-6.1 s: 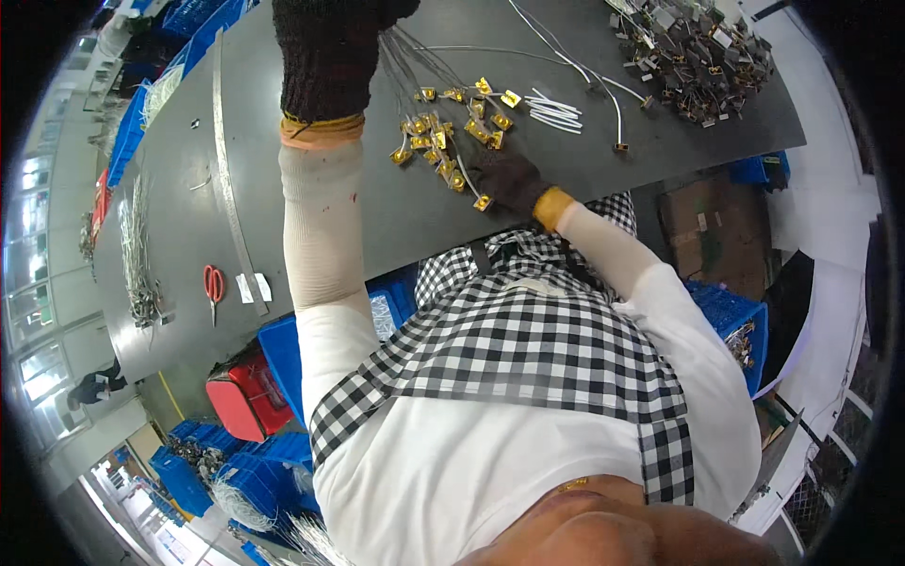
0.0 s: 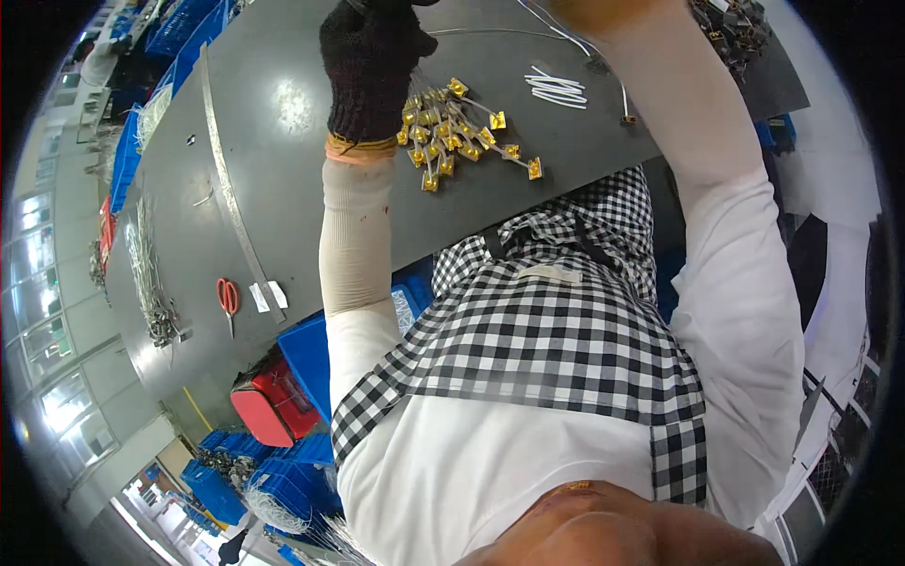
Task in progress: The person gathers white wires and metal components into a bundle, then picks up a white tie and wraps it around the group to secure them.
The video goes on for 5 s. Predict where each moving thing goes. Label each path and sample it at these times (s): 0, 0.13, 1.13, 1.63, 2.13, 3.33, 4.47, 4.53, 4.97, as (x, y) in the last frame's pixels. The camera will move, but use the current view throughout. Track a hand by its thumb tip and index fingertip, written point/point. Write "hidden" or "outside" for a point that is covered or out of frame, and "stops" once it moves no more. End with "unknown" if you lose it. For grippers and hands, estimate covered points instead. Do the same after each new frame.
bundle of wires with gold metal ends: (421, 88) (395, 105) (405, 86) (404, 90) (401, 86) (393, 81) (350, 64) (341, 68) (351, 65)
left hand: outside/(415, 6) outside/(389, 7) outside/(394, 9) outside/(394, 7) outside/(389, 7) (374, 13)/(404, 18) (353, 32)/(390, 51) (351, 33)/(387, 54) (342, 17)/(373, 32)

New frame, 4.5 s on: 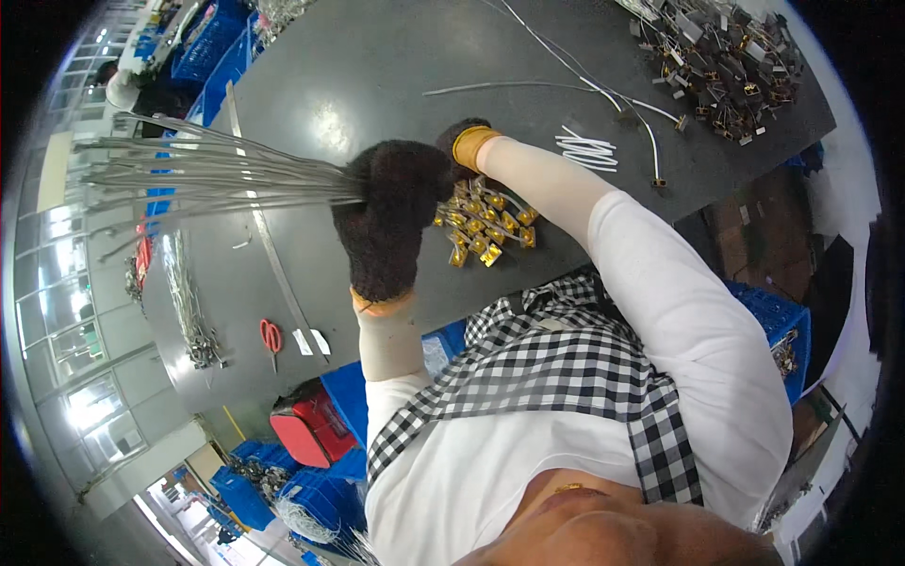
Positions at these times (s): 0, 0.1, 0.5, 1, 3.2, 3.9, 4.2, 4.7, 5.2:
bundle of wires with gold metal ends: (382, 188) (372, 191) (382, 191) (454, 178) (421, 198) (432, 173) (485, 140) (387, 193) (400, 189)
bunch of white plastic ties: hidden hidden hidden hidden outside outside outside outside (781, 22)
left hand: (381, 154)/(422, 165) (378, 154)/(419, 166) (366, 140)/(402, 146) (418, 95)/(454, 101) (332, 162)/(313, 166) (291, 121)/(300, 137) (356, 50)/(399, 53) (248, 153)/(293, 154) (256, 142)/(300, 154)
right hand: (452, 176)/(452, 159) (439, 169)/(439, 154) (426, 128)/(406, 133) (445, 187)/(439, 160) (768, 55)/(766, 43) (737, 25)/(739, 15) (751, 18)/(749, 11) (746, 27)/(749, 20) unknown

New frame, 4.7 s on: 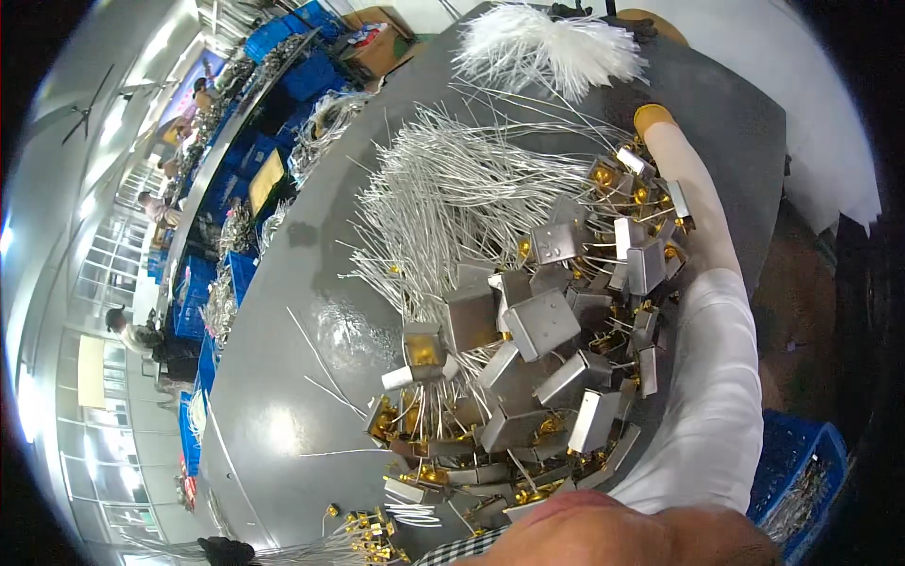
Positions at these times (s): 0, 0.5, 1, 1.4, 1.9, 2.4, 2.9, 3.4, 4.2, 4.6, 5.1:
bundle of wires with gold metal ends: (294, 549) (296, 552) (294, 553) (296, 544) (287, 560) (292, 557) (289, 562) outside outside (276, 565) outside
bunch of white plastic ties: (549, 51) (620, 65) (680, 117) (742, 196) (706, 311) stops
single white plastic tie: hidden hidden hidden hidden (789, 347) (641, 492) outside (251, 554) outside outside outside
left hand: (205, 542)/(226, 544) (204, 543)/(225, 551) (223, 553)/(238, 547) (213, 547)/(235, 545) (216, 543)/(232, 553) (219, 536)/(233, 537) (252, 547)/(244, 533) outside/(237, 555) outside/(284, 565) outside/(277, 552) outside
right hand: (610, 98)/(608, 80) (694, 83)/(687, 57) (705, 162)/(708, 121) (765, 272)/(771, 246) (752, 405)/(767, 376) (650, 443)/(660, 421) outside/(385, 565) outside/(281, 559) outside outside (285, 565)/(277, 553)

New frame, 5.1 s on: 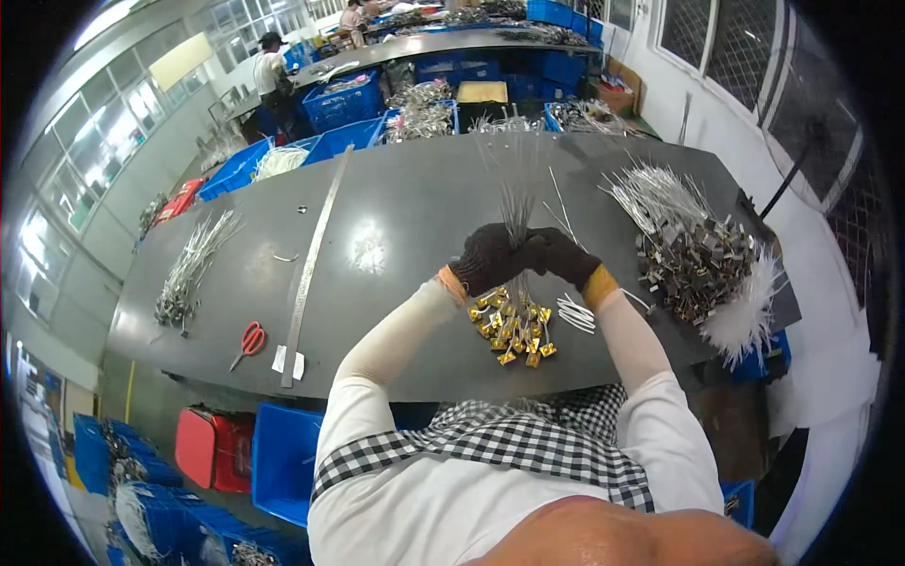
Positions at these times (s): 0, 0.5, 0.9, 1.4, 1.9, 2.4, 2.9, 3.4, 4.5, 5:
bundle of wires with gold metal ends: (516, 255) (517, 254) (520, 263) (526, 264) (529, 268) (527, 267) (530, 261) (535, 260) (539, 272) (547, 271)
single white plastic tie: (525, 275) (529, 243) (528, 248) (498, 256) (506, 270) (520, 287) (532, 279) (518, 269) (536, 273) (523, 309)
left hand: (541, 246)/(537, 252) (513, 267)/(514, 259) (498, 276)/(510, 269) (537, 303)/(546, 289) (532, 282)/(541, 272) (528, 281)/(531, 267) (526, 287)/(535, 275) (533, 287)/(537, 280) (507, 283)/(513, 282) (537, 304)/(545, 298)
right hand: (522, 254)/(507, 246) (563, 234)/(551, 234) (555, 222)/(545, 224) (508, 230)/(505, 225) (558, 306)/(556, 301) (547, 284)/(539, 266) (563, 266)/(560, 254) (571, 262)/(560, 262) (592, 279)/(585, 268) (572, 211)/(556, 216)

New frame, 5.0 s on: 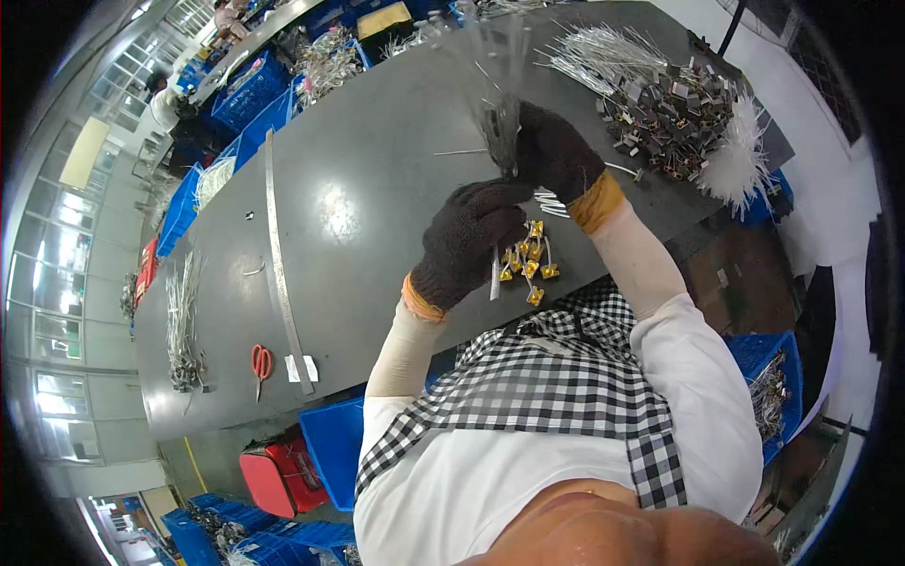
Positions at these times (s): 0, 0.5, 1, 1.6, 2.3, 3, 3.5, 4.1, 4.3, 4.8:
bundle of wires with gold metal ends: (509, 181) (500, 179) (501, 181) (502, 175) (504, 183) (501, 183) (496, 182) (519, 180) (654, 179) (751, 282)
single white plastic tie: (498, 233) (519, 171) (492, 217) (496, 173) (498, 184) (499, 175) (496, 182) (517, 203) (663, 188) (755, 287)
left hand: (511, 224)/(518, 214) (511, 204)/(508, 190) (503, 206)/(509, 194) (493, 189)/(487, 171) (446, 212)/(430, 206) (502, 194)/(497, 184) (473, 209)/(472, 198) (531, 204)/(528, 193) (669, 225)/(664, 222) (659, 266)/(667, 240)
right hand: (515, 102)/(498, 113) (571, 138)/(559, 141) (545, 188)/(526, 155) (526, 197)/(505, 184) (515, 180)/(504, 183) (509, 179)/(498, 176) (544, 159)/(539, 147) (467, 159)/(452, 146) (709, 73)/(696, 61) (784, 237)/(787, 244)

